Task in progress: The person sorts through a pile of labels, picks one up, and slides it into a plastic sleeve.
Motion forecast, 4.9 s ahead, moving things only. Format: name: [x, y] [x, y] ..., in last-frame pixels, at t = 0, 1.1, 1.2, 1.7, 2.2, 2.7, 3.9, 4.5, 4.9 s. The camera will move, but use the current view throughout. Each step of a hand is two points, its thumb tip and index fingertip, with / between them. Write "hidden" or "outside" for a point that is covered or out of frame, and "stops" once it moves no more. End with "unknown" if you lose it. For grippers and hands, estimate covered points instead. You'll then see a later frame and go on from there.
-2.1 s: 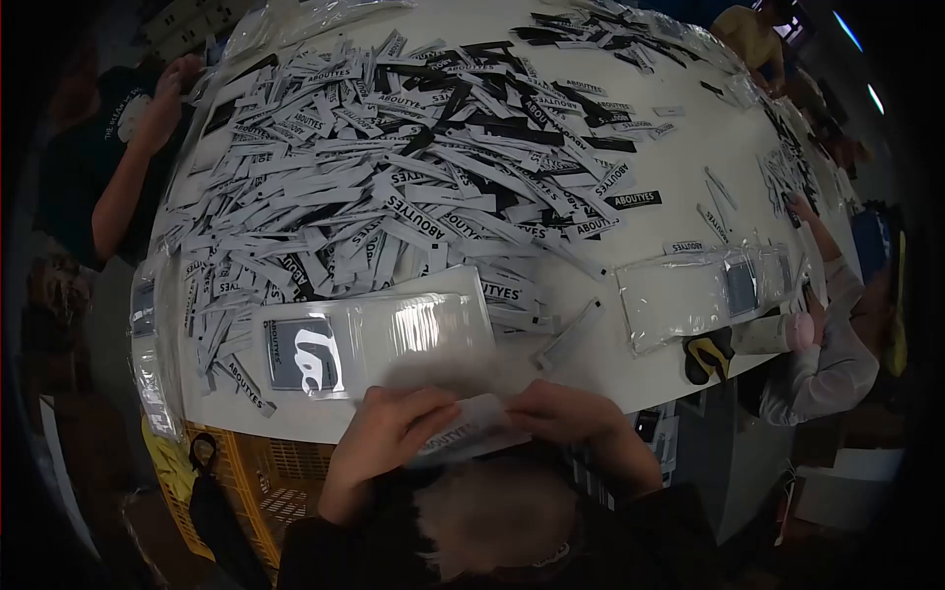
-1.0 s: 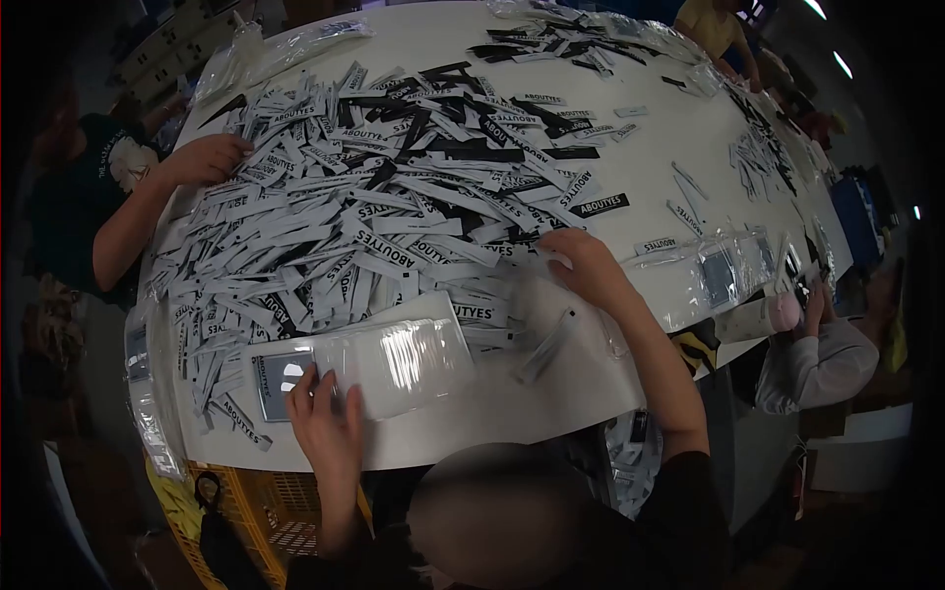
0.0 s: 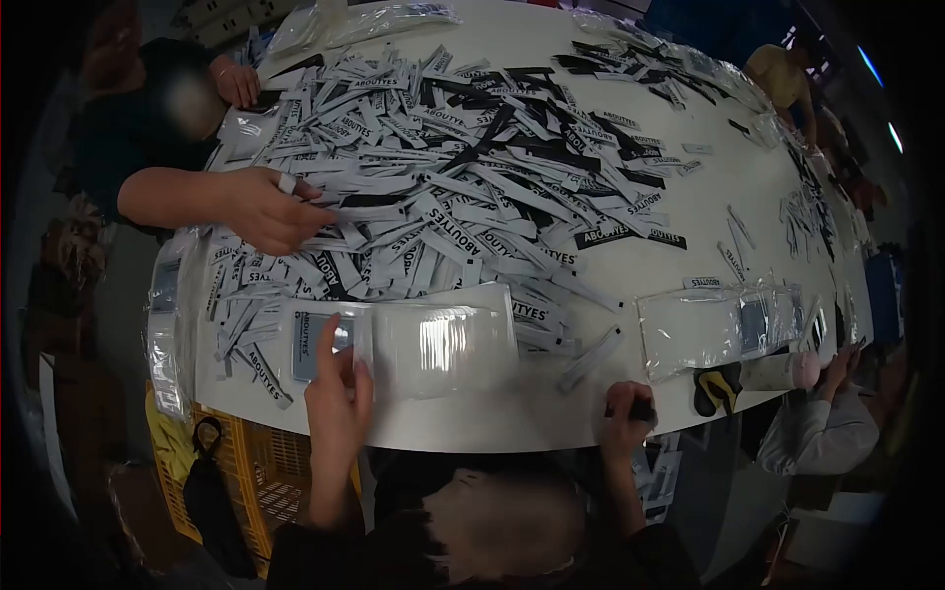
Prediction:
clear plastic sleeve with grey card: [387, 347] [429, 376] [428, 395] [494, 409] [451, 425] [492, 423] hidden hidden hidden
clear plastic sleeve with grey card: hidden [403, 342] [403, 342] [403, 342] [403, 342] [403, 342] [403, 342] [419, 348] [418, 357]
black and white label pair: [638, 410] [504, 380] [515, 396] [594, 384] [523, 385] hidden hidden hidden hidden
black and white label pair: hidden hidden hidden hidden hidden hidden [584, 244] [616, 399] [620, 420]
left hand: [359, 360]/[359, 349] [460, 419]/[449, 428] [461, 441]/[456, 443] [521, 448]/[497, 399] [451, 389]/[450, 384] [471, 407]/[463, 400] [419, 373]/[388, 332] [375, 352]/[365, 370] [393, 383]/[383, 400]
right hand: [630, 385]/[617, 395] [493, 386]/[492, 359] [496, 408]/[492, 383] [585, 384]/[565, 363] [546, 367]/[563, 317] [510, 416]/[498, 409] [605, 253]/[600, 233] [609, 376]/[607, 380] [598, 384]/[602, 398]

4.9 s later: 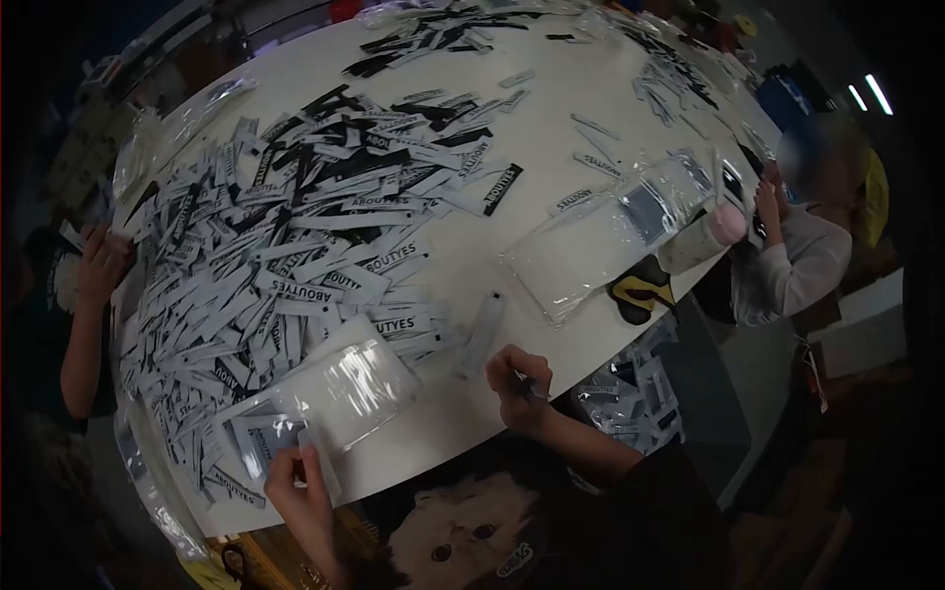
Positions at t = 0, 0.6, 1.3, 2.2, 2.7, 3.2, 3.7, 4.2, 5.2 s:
clear plastic sleeve with grey card: [313, 417] [299, 446] [302, 451] [303, 444] [350, 436] [348, 464] [366, 455] [379, 446] hidden
black and white label pair: [524, 385] outside [356, 418] [369, 409] [401, 380] [368, 413] hidden hidden hidden
black and white label pair: hidden hidden [483, 193] [483, 193] [483, 193] [483, 193] [483, 193] [483, 193] [462, 174]
left hand: [305, 448]/[308, 466] [305, 438]/[318, 463] [355, 438]/[346, 448] [347, 471]/[335, 471] [420, 444]/[342, 406] [322, 434]/[327, 433] [347, 451]/[342, 446] [367, 443]/[364, 426] [344, 450]/[300, 408]
right hand: [481, 363]/[495, 373] [395, 467]/[378, 478] [344, 439]/[343, 426] [370, 437]/[362, 414] [413, 368]/[376, 372] [380, 389]/[367, 368] [373, 429]/[376, 433] [403, 425]/[387, 412] [460, 190]/[472, 194]

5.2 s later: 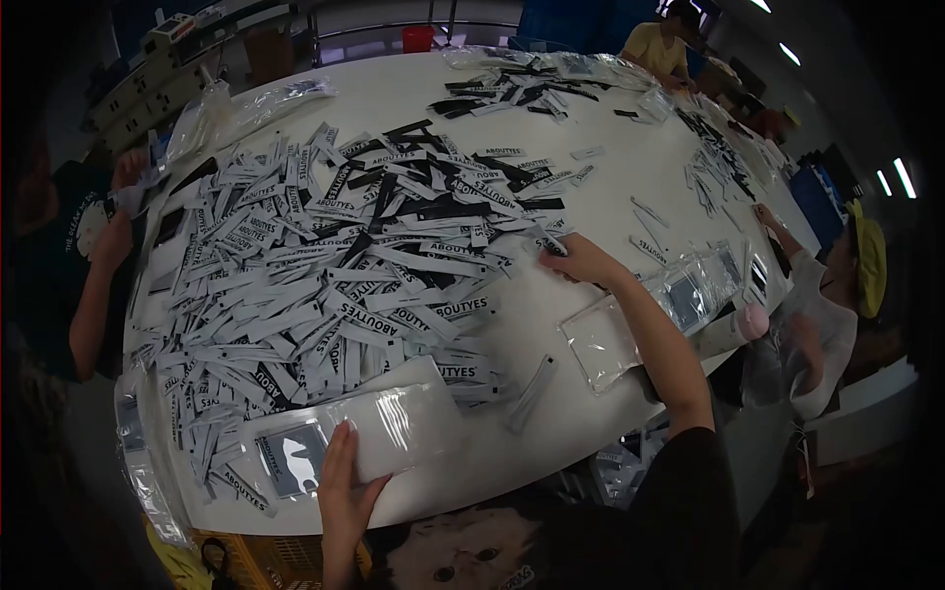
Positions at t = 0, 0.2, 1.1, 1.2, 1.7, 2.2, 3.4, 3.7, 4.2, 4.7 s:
clear plastic sleeve with grey card: [357, 437] [357, 437] [363, 452] [353, 463] [344, 477] [406, 480] [380, 493] [396, 496] [427, 494] [408, 471]
black and white label pair: [549, 246] [598, 354] [425, 445] [412, 481] [404, 493] [486, 449] [438, 445] [434, 457] hidden hidden
left hand: [386, 479]/[353, 434] [373, 478]/[348, 436] [414, 496]/[384, 448] [402, 486]/[381, 460] [391, 481]/[378, 461] [451, 500]/[418, 444] [371, 457]/[375, 458] [387, 459]/[388, 456] [432, 474]/[428, 469] [405, 461]/[406, 453]
right hand: [539, 258]/[546, 264] [590, 322]/[583, 329] [404, 457]/[409, 451] [398, 486]/[399, 473] [404, 471]/[383, 438] [452, 468]/[448, 451] [459, 435]/[445, 426] [450, 441]/[447, 420] [436, 466]/[434, 463] [426, 468]/[420, 456]

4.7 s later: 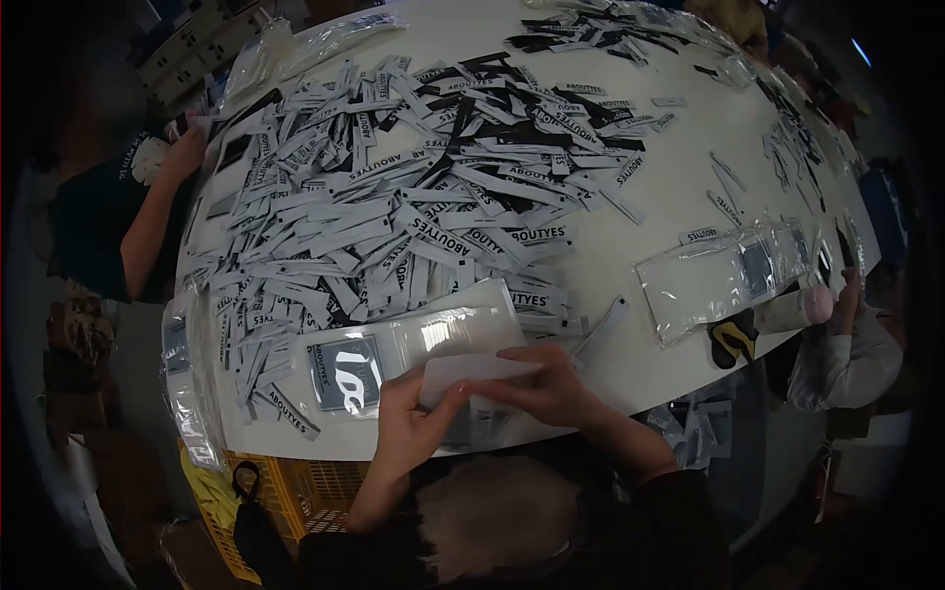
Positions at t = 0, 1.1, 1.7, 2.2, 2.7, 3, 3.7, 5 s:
clear plastic sleeve with grey card: [409, 348] [409, 348] [409, 348] [397, 354] [387, 383] [413, 398] [476, 418] [470, 416]
black and white label pair: hidden [571, 201] [526, 149] [656, 354] [455, 378] [493, 359] [581, 395] [537, 365]
left hand: [465, 385]/[467, 377] [450, 389]/[413, 341] [444, 389]/[412, 342] [392, 383]/[383, 395] [461, 393]/[444, 400] [463, 402]/[449, 409] [510, 455]/[511, 432] [466, 385]/[462, 383]
right hand: [487, 395]/[481, 382] [574, 215]/[561, 191] [518, 164]/[517, 163] [629, 316]/[621, 334] [439, 385]/[444, 361] [463, 387]/[459, 382] [516, 409]/[534, 404] [557, 355]/[577, 311]

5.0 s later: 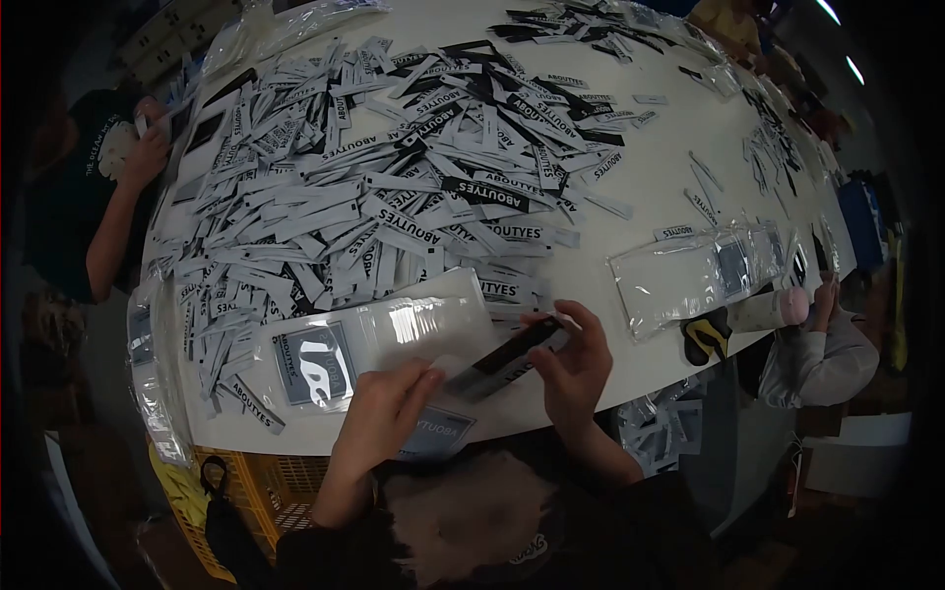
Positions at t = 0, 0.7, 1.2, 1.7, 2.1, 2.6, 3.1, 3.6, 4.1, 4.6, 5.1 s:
clear plastic sleeve with grey card: [440, 413] [463, 402] [534, 397] hidden hidden hidden hidden hidden hidden hidden hidden
clear plastic sleeve with grey card: [378, 342] [378, 342] [378, 342] [378, 342] [369, 348] [383, 347] [374, 364] [396, 370] [465, 414] [498, 380] [454, 408]
black and white label pair: [486, 195] [486, 195] [486, 195] [487, 193] [529, 157] [652, 331] [617, 349] [484, 365] [545, 368] [600, 355] [502, 372]
left hand: [435, 378]/[431, 376] [451, 382]/[447, 375] [517, 401]/[513, 389] [405, 361]/[368, 331] [367, 361]/[355, 352] [366, 357]/[357, 380] [431, 373]/[413, 398] [457, 396]/[445, 404] [503, 452]/[501, 414] [514, 414]/[496, 368] [445, 371]/[447, 370]
right hand: [530, 349]/[552, 304] [484, 399]/[483, 387] [553, 395]/[548, 382] [503, 211]/[511, 182] [522, 178]/[529, 168] [634, 312]/[627, 317] [594, 334]/[586, 349] [463, 390]/[449, 368] [491, 400]/[504, 394] [627, 335]/[608, 321] [533, 345]/[524, 315]

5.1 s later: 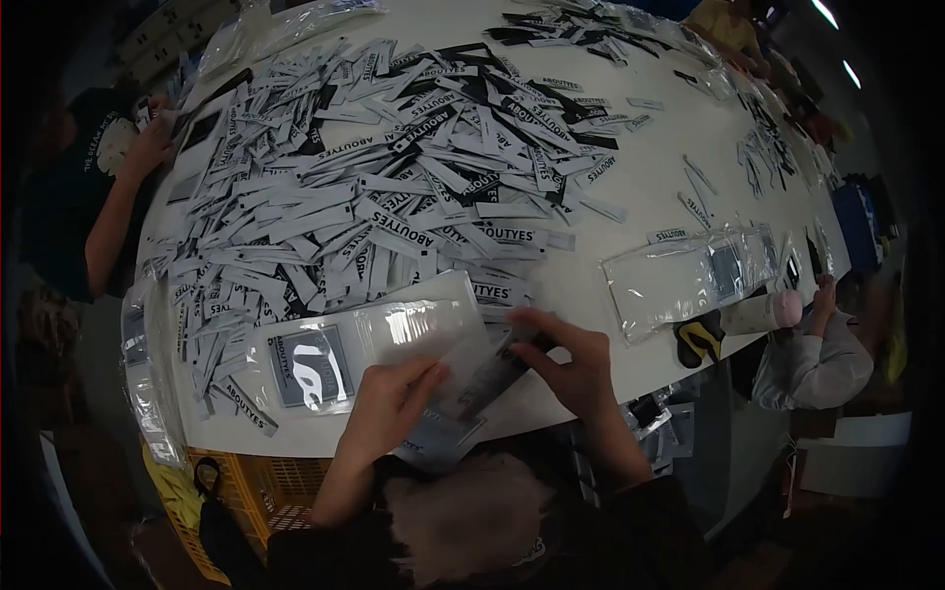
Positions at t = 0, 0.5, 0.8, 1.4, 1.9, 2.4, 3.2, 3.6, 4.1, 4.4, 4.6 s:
clear plastic sleeve with grey card: [446, 410] [462, 407] [469, 389] [489, 381] hidden hidden hidden hidden hidden hidden hidden
clear plastic sleeve with grey card: [371, 348] [371, 348] [371, 348] [371, 348] [371, 348] [368, 351] [372, 353] [379, 365] [409, 407] [495, 383] [513, 375]
black and white label pair: hidden hidden hidden hidden hidden [475, 186] [577, 346] [455, 353] [491, 387] [563, 372] [598, 372]
left hand: [438, 373]/[440, 373] [454, 402]/[444, 392] [468, 383]/[463, 376] [420, 352]/[420, 356] [413, 383]/[374, 333] [351, 374]/[352, 366] [405, 377]/[391, 397] [428, 387]/[408, 404] [455, 452]/[445, 445] [504, 424]/[475, 378] [504, 419]/[484, 375]
right hand: [525, 347]/[517, 318] [491, 392]/[480, 385] [483, 394]/[474, 375] [521, 340]/[512, 331] [519, 227]/[511, 199] [486, 200]/[470, 175] [537, 337]/[538, 351] [440, 383]/[434, 370] [458, 414]/[458, 392] [538, 361]/[536, 343] [586, 357]/[575, 335]

